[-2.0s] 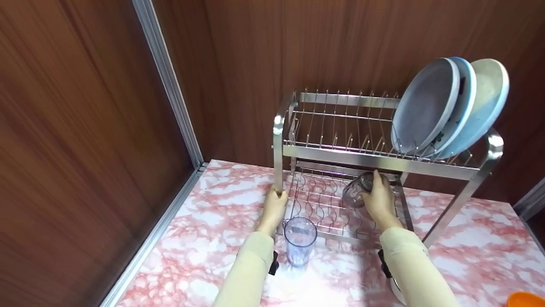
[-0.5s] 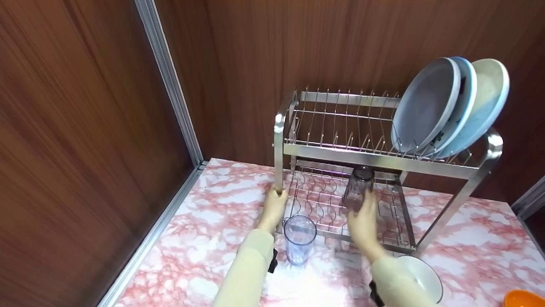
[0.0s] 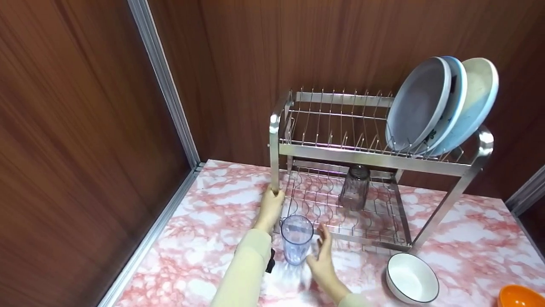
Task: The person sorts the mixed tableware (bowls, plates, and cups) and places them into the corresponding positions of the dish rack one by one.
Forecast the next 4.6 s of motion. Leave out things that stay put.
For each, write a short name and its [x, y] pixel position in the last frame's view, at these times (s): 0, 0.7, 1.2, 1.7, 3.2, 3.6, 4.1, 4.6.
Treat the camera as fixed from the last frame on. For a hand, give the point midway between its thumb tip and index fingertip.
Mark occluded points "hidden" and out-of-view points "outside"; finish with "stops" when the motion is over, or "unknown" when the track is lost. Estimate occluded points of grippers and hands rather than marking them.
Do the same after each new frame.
clear purple glass: [296, 240] [296, 240] [297, 240] [312, 244] [325, 194] [320, 184] stops
right hand: [319, 235] [302, 244] [301, 247] [314, 252] [342, 196] [335, 176] [331, 173] [327, 171]

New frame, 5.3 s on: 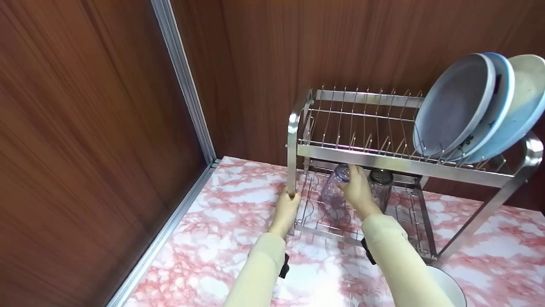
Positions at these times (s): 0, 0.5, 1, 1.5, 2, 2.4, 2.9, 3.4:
right hand: [346, 169] [348, 169] [350, 171] [344, 169] [345, 168] [348, 173] [354, 183] [353, 199]

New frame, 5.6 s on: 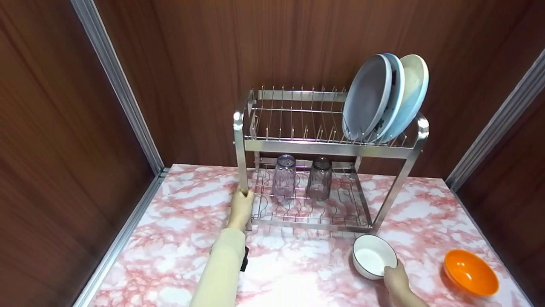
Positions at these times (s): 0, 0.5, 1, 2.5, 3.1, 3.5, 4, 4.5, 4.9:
white ribbed bowl: hidden hidden [359, 252] [276, 198] [277, 193] [270, 192] stops

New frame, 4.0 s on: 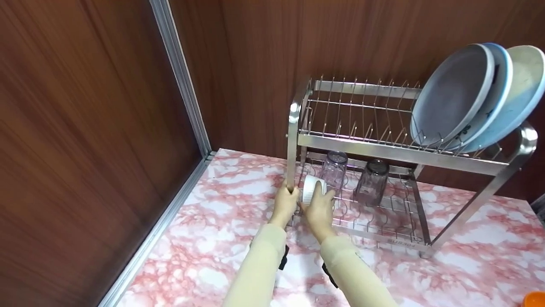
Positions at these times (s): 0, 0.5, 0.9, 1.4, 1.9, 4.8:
right hand: [314, 189] [313, 190] [313, 191] [319, 198] [342, 224] unknown

